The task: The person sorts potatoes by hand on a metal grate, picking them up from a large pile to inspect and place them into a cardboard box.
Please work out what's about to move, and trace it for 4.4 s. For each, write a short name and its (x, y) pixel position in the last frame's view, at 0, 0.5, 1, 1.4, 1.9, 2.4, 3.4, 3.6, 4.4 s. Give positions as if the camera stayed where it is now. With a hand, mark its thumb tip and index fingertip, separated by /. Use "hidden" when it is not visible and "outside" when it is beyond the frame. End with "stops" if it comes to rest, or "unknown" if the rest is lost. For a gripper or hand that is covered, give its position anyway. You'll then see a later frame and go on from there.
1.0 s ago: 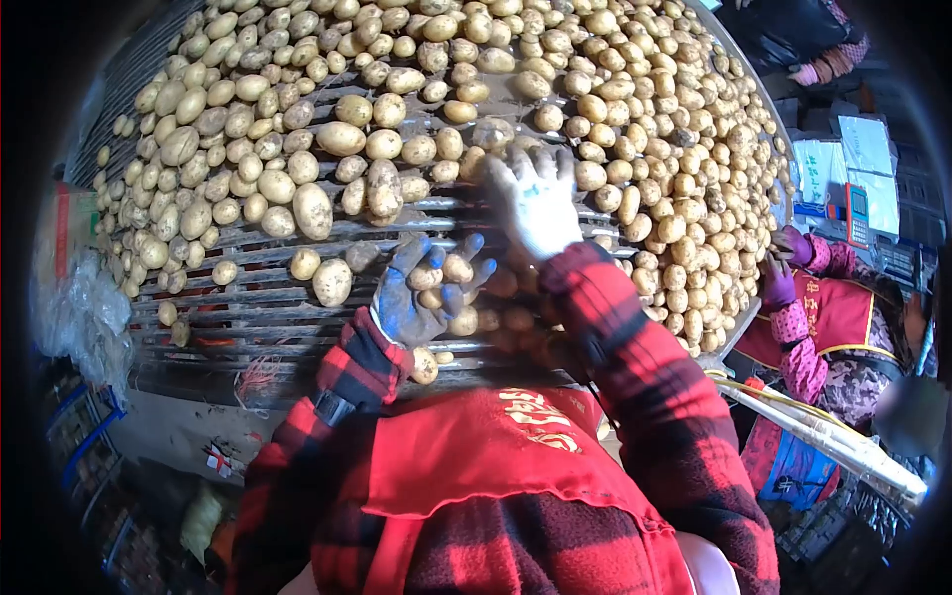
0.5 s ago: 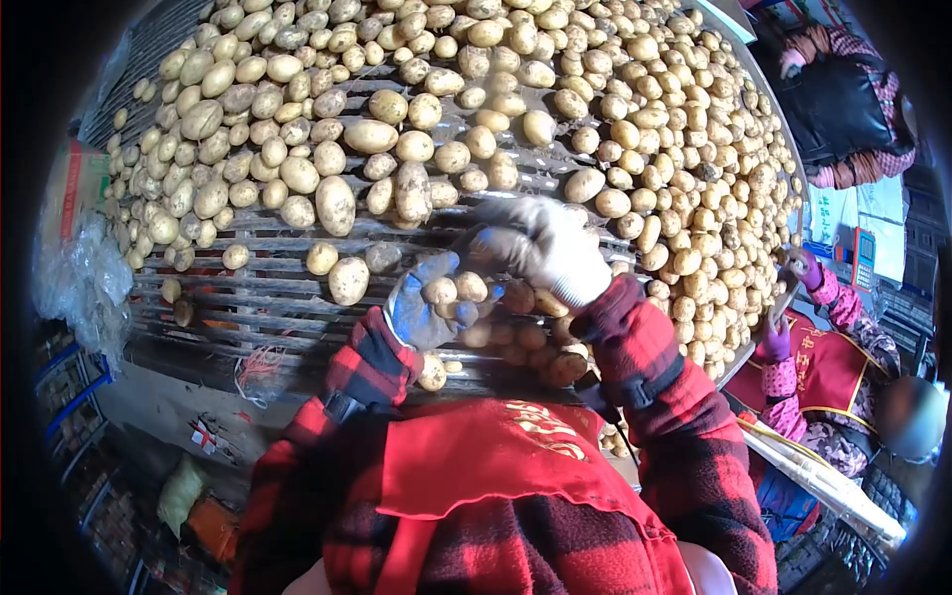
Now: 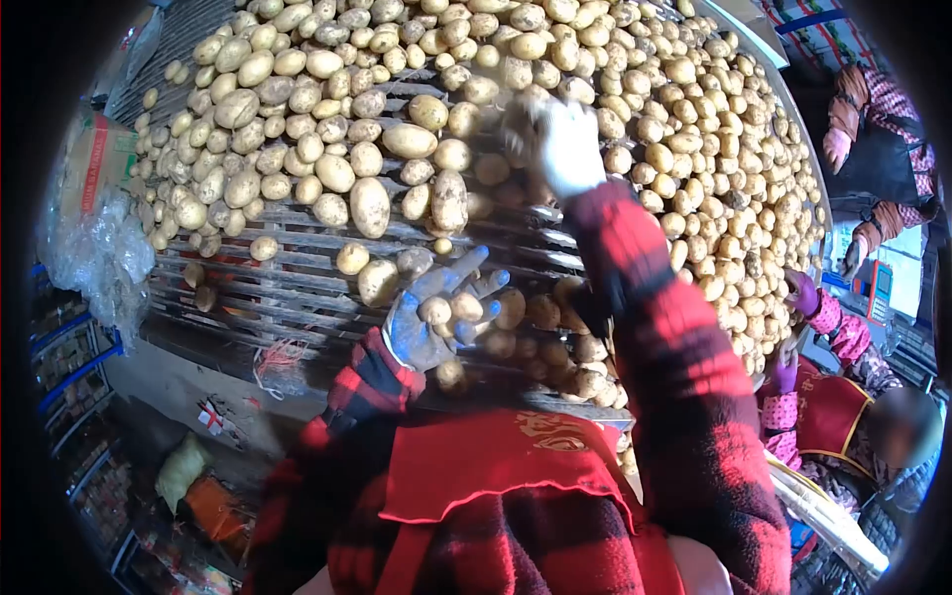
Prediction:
handful of small potatoes: (451, 311) (468, 341) (387, 355) (485, 362) (601, 387) (628, 402) (687, 499) (712, 499) hidden
oval brownish potato: hidden hidden hidden (559, 362) (621, 549) hidden hidden hidden hidden
left hand: (438, 268)/(480, 255) (442, 312)/(486, 303) (380, 329)/(391, 333) (484, 337)/(502, 344) (607, 376)/(635, 389) (639, 388)/(655, 388) (603, 436)/(638, 432) (604, 435)/(639, 432) (516, 337)/(524, 287)
right hand: (504, 138)/(513, 130) (577, 159)/(570, 137) (458, 245)/(459, 236) (537, 398)/(549, 369) (631, 553)/(631, 535) (644, 485)/(638, 459) (693, 496)/(701, 501) (710, 498)/(713, 494) (620, 325)/(633, 304)

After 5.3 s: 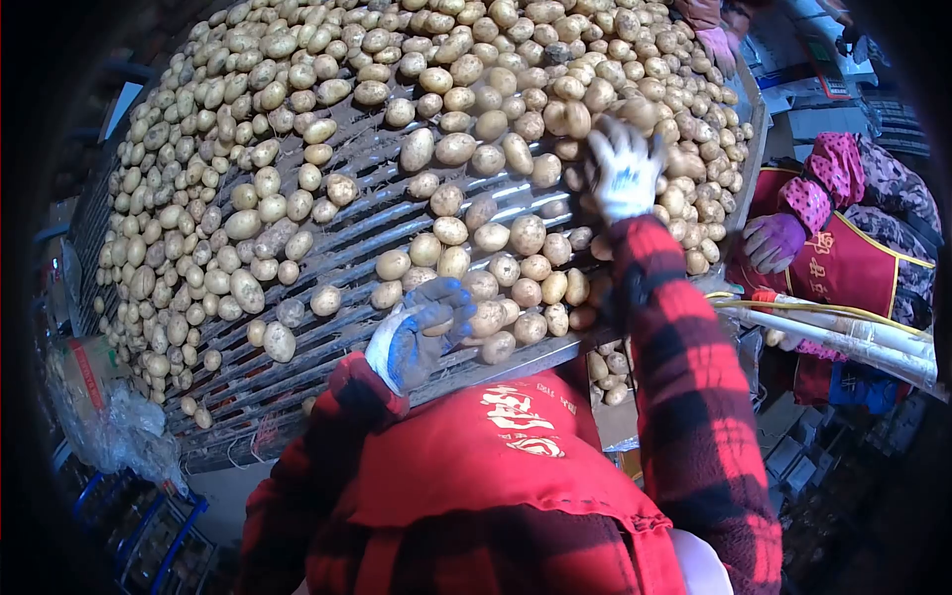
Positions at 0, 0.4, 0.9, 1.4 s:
few small potatoes: (436, 323) (409, 315) (409, 291) (414, 299)
left hand: (438, 307)/(448, 285) (411, 273)/(433, 262) (395, 261)/(426, 253) (409, 263)/(427, 267)
right hand: (586, 162)/(585, 133) (560, 208)/(549, 193) (438, 124)/(448, 118) (515, 270)/(500, 268)

